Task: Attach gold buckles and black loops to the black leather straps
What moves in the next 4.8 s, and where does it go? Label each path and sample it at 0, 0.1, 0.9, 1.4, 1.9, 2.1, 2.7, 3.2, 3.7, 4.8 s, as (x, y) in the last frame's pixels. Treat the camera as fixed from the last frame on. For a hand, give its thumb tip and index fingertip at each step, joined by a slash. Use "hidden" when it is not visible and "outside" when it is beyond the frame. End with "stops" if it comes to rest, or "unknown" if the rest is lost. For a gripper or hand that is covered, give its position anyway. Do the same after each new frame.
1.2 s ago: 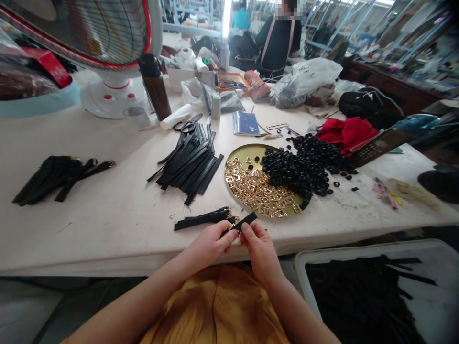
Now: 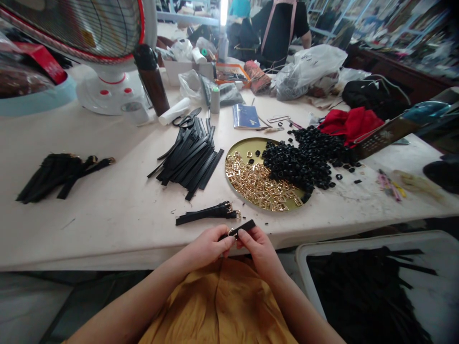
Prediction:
black leather strap with gold buckle: (236, 231) (236, 232) (235, 232) (236, 228) (240, 223) (236, 219) (238, 223) (232, 212) (233, 221) (233, 232)
small black loop: hidden hidden hidden hidden hidden hidden hidden (249, 208) (242, 219) (240, 232)
left hand: (237, 239)/(235, 247) (238, 240)/(235, 248) (236, 237)/(232, 249) (240, 234)/(232, 244) (245, 226)/(243, 221) (245, 225)/(244, 220) (248, 226)/(247, 227) (240, 212)/(243, 214) (238, 223)/(240, 226) (237, 233)/(236, 223)
right hand: (240, 231)/(238, 234) (239, 232)/(238, 236) (236, 232)/(233, 239) (243, 229)/(240, 228) (253, 224)/(245, 224) (291, 201)/(288, 201) (305, 193)/(303, 194) (254, 210)/(246, 201) (247, 219)/(237, 217) (241, 228)/(239, 230)

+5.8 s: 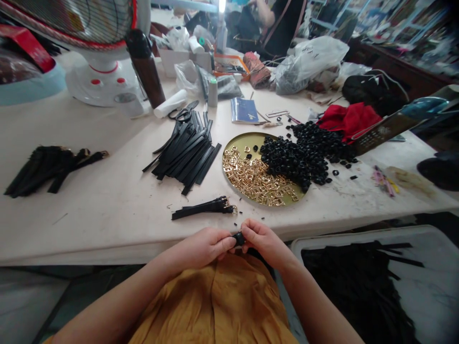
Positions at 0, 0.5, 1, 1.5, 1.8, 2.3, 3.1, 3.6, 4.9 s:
black leather strap with gold buckle: (235, 239) (226, 237) (231, 247) (230, 254) (225, 242) (226, 243) (228, 236) (215, 207) hidden
bunch of black straps with gold buckles: (202, 208) (202, 208) (202, 208) (202, 208) (202, 208) (202, 208) (202, 208) (186, 218) hidden
small black loop: (240, 239) (233, 236) (234, 248) (235, 253) (233, 242) (232, 243) (231, 236) hidden hidden
left hand: (235, 241)/(231, 258) (228, 245)/(231, 245) (233, 251)/(234, 252) (234, 251)/(237, 258) (227, 248)/(228, 252) (232, 248)/(227, 250) (226, 240)/(225, 243) (209, 211)/(210, 206) (195, 140)/(188, 141)
right hand: (242, 230)/(244, 236) (237, 235)/(241, 230) (239, 248)/(235, 247) (238, 250)/(239, 251) (236, 239)/(239, 240) (237, 239)/(239, 240) (236, 237)/(232, 236) (217, 204)/(218, 193) (252, 205)/(249, 197)

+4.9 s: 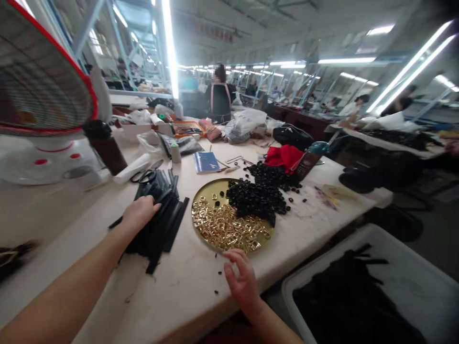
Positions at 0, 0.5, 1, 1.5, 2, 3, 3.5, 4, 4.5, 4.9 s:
black leather strap: hidden (180, 226) (201, 295) (193, 327) (210, 296) (192, 283) (190, 277) (198, 284) (199, 290) (188, 304)
gold buckle: hidden hidden hidden hidden hidden hidden (209, 269) (215, 288) (213, 298) (208, 301)
small black loop: hidden hidden (232, 246) (223, 267) (221, 287) hidden hidden hidden hidden hidden
left hand: (162, 203)/(156, 204) (182, 232)/(186, 227) (216, 279)/(219, 281) (214, 282)/(218, 292) (212, 300)/(215, 315) (200, 275)/(200, 284) (207, 264)/(205, 271) (212, 282)/(210, 290) (212, 289)/(212, 295) (209, 292)/(208, 299)
right hand: (230, 263)/(225, 254) (248, 212)/(245, 211) (234, 246)/(235, 244) (226, 263)/(225, 259) (221, 288)/(218, 282) (233, 223)/(231, 224) (211, 264)/(209, 269) (213, 278)/(215, 282) (212, 282)/(213, 291) (209, 293)/(211, 296)

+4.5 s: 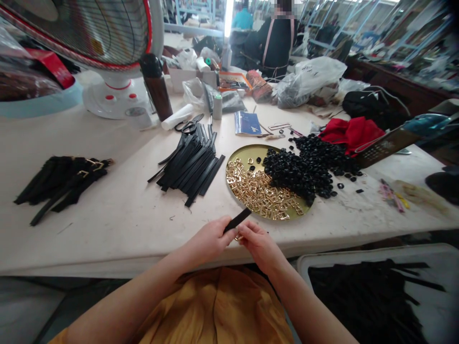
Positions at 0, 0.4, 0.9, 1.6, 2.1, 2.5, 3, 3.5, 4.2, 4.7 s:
black leather strap: (227, 228) (217, 235) (218, 234) (227, 233) (225, 234) (227, 233) (232, 233) (231, 234) (230, 226) (224, 222)
gold buckle: (238, 238) (233, 238) (238, 230) (244, 222) (229, 231) (231, 230) (231, 232) hidden hidden hidden
left hand: (239, 231)/(237, 235) (236, 232)/(234, 237) (235, 234)/(234, 238) (229, 233)/(228, 243) (230, 240)/(235, 236) (236, 238)/(233, 243) (236, 237)/(230, 246) (237, 238)/(226, 246) (238, 226)/(238, 229) (234, 219)/(231, 226)
right hand: (240, 227)/(238, 233) (236, 233)/(236, 236) (239, 231)/(239, 229) (247, 223)/(247, 219) (233, 232)/(234, 233) (238, 229)/(237, 232) (241, 229)/(240, 238) (236, 235)/(236, 239) (262, 208)/(258, 214) (273, 184)/(271, 184)

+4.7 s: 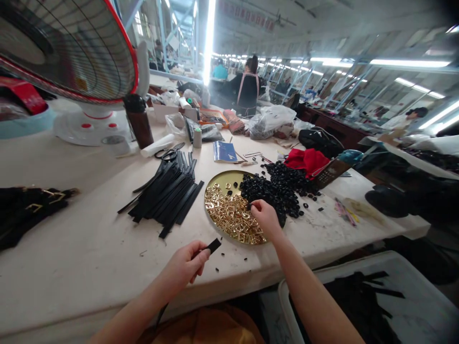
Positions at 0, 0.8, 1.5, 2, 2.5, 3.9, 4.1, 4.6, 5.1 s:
black leather strap: (202, 253) (204, 256) (207, 261) (206, 270) (205, 277) (211, 292) (209, 285) (211, 281) (210, 281)
gold buckle: hidden hidden (211, 260) (218, 269) (227, 264) (229, 291) (230, 280) (233, 273) (228, 277)
small black loop: (250, 205) (219, 247) (215, 260) (217, 275) (213, 274) (214, 293) (216, 285) (218, 281) (213, 281)
left hand: (212, 249)/(209, 258) (212, 254)/(211, 264) (211, 262)/(214, 251) (212, 273)/(209, 272) (215, 286)/(219, 269) (212, 294)/(220, 291) (209, 295)/(221, 288) (214, 289)/(218, 284) (212, 288)/(216, 285)
right hand: (250, 209)/(248, 209) (221, 249)/(218, 242) (228, 251)/(221, 263) (218, 269)/(217, 273) (217, 266)/(220, 259) (220, 289)/(218, 292) (222, 277)/(220, 279) (225, 268)/(224, 272) (218, 274)/(219, 277)

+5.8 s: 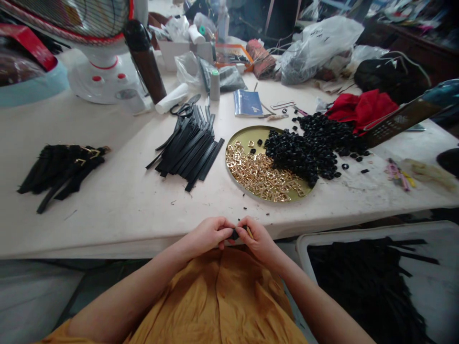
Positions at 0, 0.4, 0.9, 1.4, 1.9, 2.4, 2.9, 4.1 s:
black leather strap: (234, 234) (233, 228) (229, 221) (215, 208) stops
black leather strap: hidden hidden hidden hidden (205, 157) (201, 160) (234, 226) (224, 233)
gold buckle: (249, 231) (251, 227) (245, 214) (239, 203) (243, 203) stops
small black loop: (235, 234) (236, 228) (236, 221) (233, 205) (238, 203) stops
left hand: (235, 233)/(236, 238) (234, 233)/(230, 241) (230, 225)/(228, 233) (209, 171)/(204, 170) (203, 163)/(199, 164) (205, 167)/(202, 168) (240, 218)/(235, 220) (243, 214)/(249, 214)
right hand: (238, 229)/(238, 233) (240, 222)/(236, 223) (241, 217)/(237, 217) (239, 199)/(238, 196) (252, 198)/(248, 196) (255, 195)/(251, 192) (256, 187)/(255, 190) (254, 194)/(252, 202)

